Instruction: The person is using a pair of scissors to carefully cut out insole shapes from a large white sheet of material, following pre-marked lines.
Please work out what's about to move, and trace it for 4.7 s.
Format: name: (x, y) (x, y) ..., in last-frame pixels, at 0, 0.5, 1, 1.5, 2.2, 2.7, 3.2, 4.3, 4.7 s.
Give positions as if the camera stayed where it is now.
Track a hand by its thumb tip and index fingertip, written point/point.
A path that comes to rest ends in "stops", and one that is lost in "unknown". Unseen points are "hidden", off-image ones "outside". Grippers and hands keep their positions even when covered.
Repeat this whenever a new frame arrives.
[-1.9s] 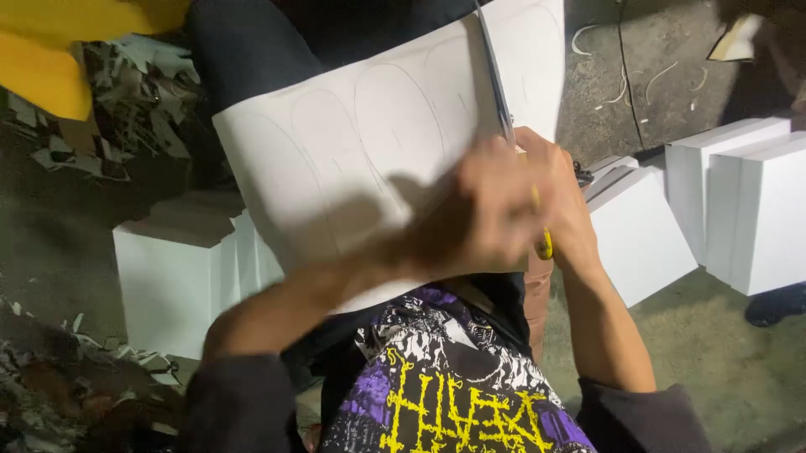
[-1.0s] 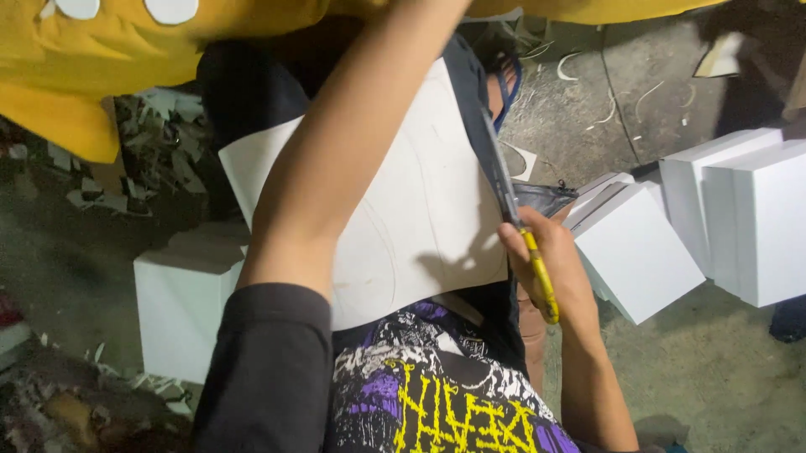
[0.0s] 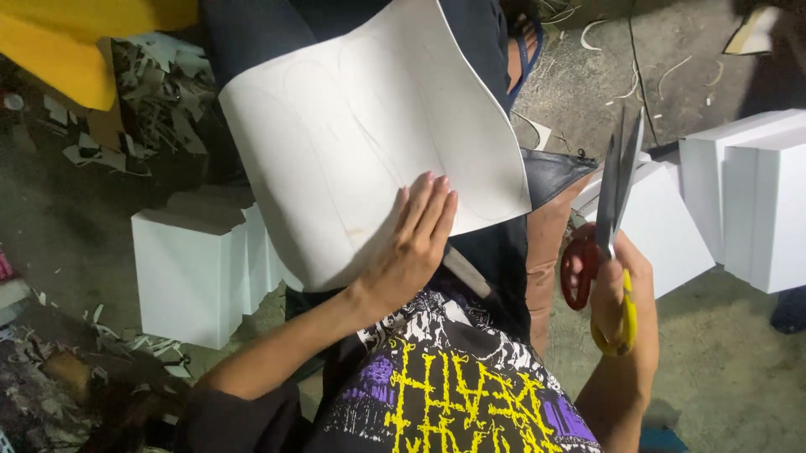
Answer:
scissors with yellow and red handles: (607, 245) (607, 257) (577, 286) (565, 285) (558, 278) (554, 273) (558, 284) (557, 260) (562, 256)
large white sheet with insole outlines: (371, 145) (357, 123) (389, 114) (396, 122) (405, 129) (408, 136) (406, 131) (408, 140) (411, 140)
left hand: (431, 233)/(454, 201) (375, 245)/(424, 184) (470, 183)/(484, 169) (487, 192)/(501, 185) (505, 212)/(514, 203) (515, 226)/(516, 221) (509, 209)/(516, 208) (522, 234)/(522, 229) (523, 231)/(522, 227)
right hand: (610, 266)/(567, 241) (606, 275)/(568, 243) (579, 317)/(543, 294) (560, 313)/(548, 307) (543, 284)/(540, 287) (542, 285)/(536, 281) (545, 299)/(544, 311) (539, 278)/(542, 274) (533, 271)/(541, 267)

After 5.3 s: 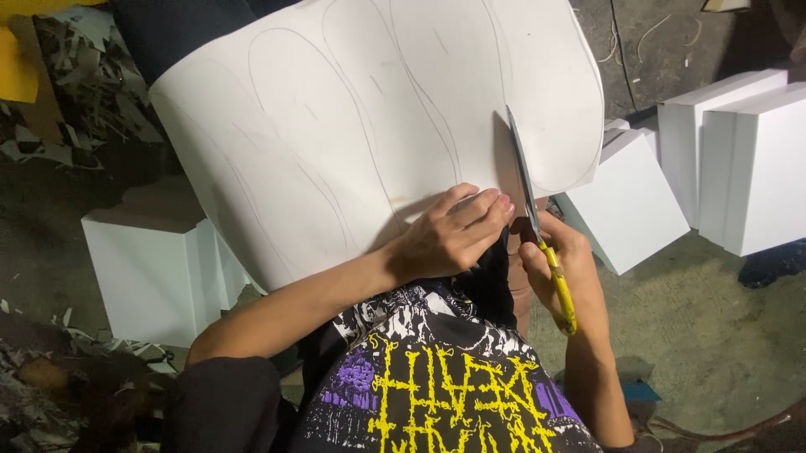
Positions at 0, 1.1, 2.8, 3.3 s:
scissors with yellow and red handles: (536, 229) (535, 189) (555, 180) (555, 160)
large white sheet with insole outlines: (375, 126) (383, 123) (390, 133) (384, 133)
left hand: (504, 220)/(503, 217) (496, 244)/(497, 243) outside outside
right hand: (518, 240)/(513, 245) (528, 213)/(505, 205) (539, 202)/(549, 206) (530, 176)/(549, 191)

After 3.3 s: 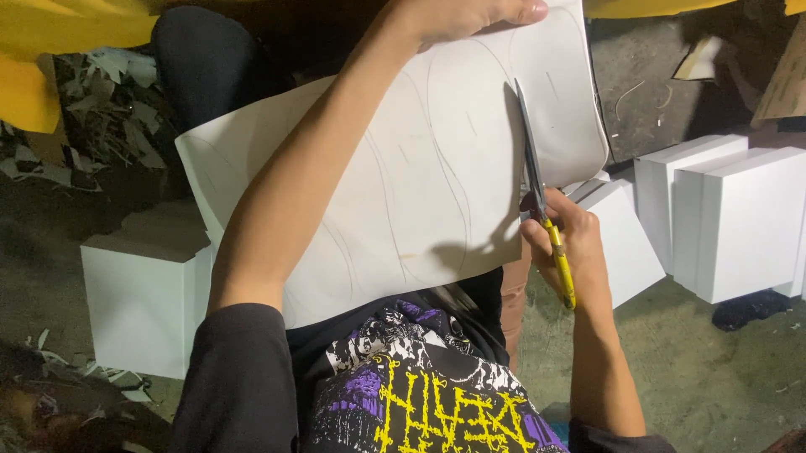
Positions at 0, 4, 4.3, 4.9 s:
scissors with yellow and red handles: (542, 206) (567, 236) (565, 232) (526, 278)
large white sheet with insole outlines: (390, 174) (363, 188) (344, 164) (368, 169)
left hand: (541, 8)/(507, 14) (585, 103)/(601, 27) (379, 256)/(406, 226) (473, 214)/(487, 197)
right hand: (520, 220)/(537, 233) (555, 239)/(537, 252) (556, 238)/(537, 235) (516, 300)/(504, 272)

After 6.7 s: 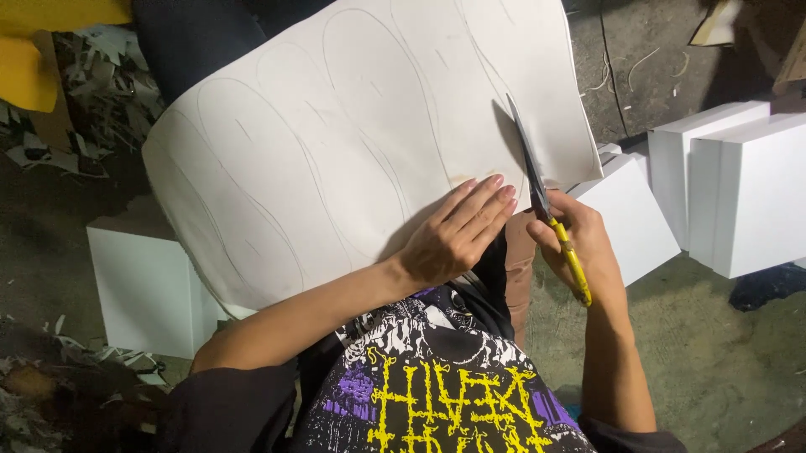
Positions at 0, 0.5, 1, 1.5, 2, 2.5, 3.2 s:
scissors with yellow and red handles: (544, 208) (543, 188) (546, 179) (540, 165) (536, 161) (526, 142) (524, 132)
large white sheet with insole outlines: (365, 145) (360, 149) (358, 148) (357, 148) (352, 149) (357, 152) (346, 151)
left hand: (498, 222)/(514, 201) (495, 233)/(512, 219) (493, 231)/(505, 222) (493, 236)/(509, 228) (496, 236)/(507, 224) (497, 242)/(498, 243) (503, 239)/(507, 236)
right hand: (524, 224)/(528, 223) (526, 203)/(523, 195) (521, 206)/(536, 200) (517, 184)/(521, 175) (520, 178)/(516, 172) (516, 158)/(504, 151) (516, 145)/(506, 156)

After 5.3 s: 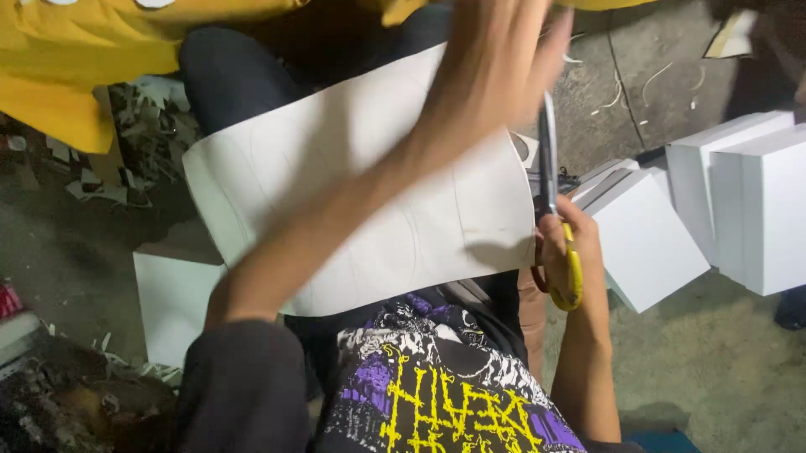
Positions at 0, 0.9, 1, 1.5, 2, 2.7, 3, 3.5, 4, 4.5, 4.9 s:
scissors with yellow and red handles: (553, 211) (536, 286) (534, 284) (530, 270) (535, 271) (538, 252) (527, 240) (524, 238) (519, 230) (514, 217) (513, 213)
large white sheet with insole outlines: (363, 189) (364, 162) (352, 165) (357, 163) (356, 163) (349, 164) stops
left hand: (533, 123)/(537, 55) (476, 218)/(490, 204) (472, 216)/(486, 203) (468, 218)/(483, 205) (476, 218)/(489, 208) (478, 226)/(491, 214) (477, 228)/(490, 218) (479, 227)/(491, 217) (481, 228)/(492, 217) (483, 232)/(491, 222) (485, 234)/(490, 226)
right hand: (543, 214)/(527, 214) (523, 309)/(518, 294) (526, 311)/(523, 298) (523, 298)/(515, 282) (517, 298)/(524, 285) (517, 276)/(531, 267) (510, 266)/(516, 257) (509, 253)/(510, 254) (507, 243)/(504, 243) (506, 240)/(496, 229) (505, 237)/(494, 219)

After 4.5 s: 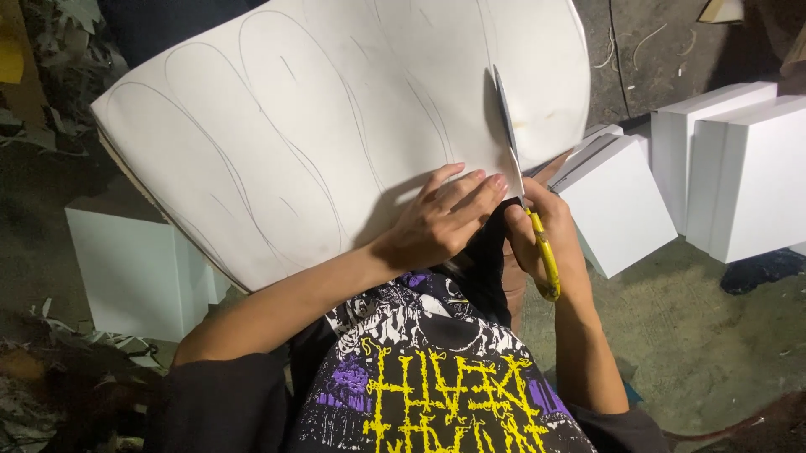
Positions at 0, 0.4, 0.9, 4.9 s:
scissors with yellow and red handles: (521, 189) (520, 183) (520, 168) (553, 67)
right hand: (513, 214)/(498, 200) (512, 211)/(496, 189) (518, 188)/(498, 175) (528, 86)/(540, 91)

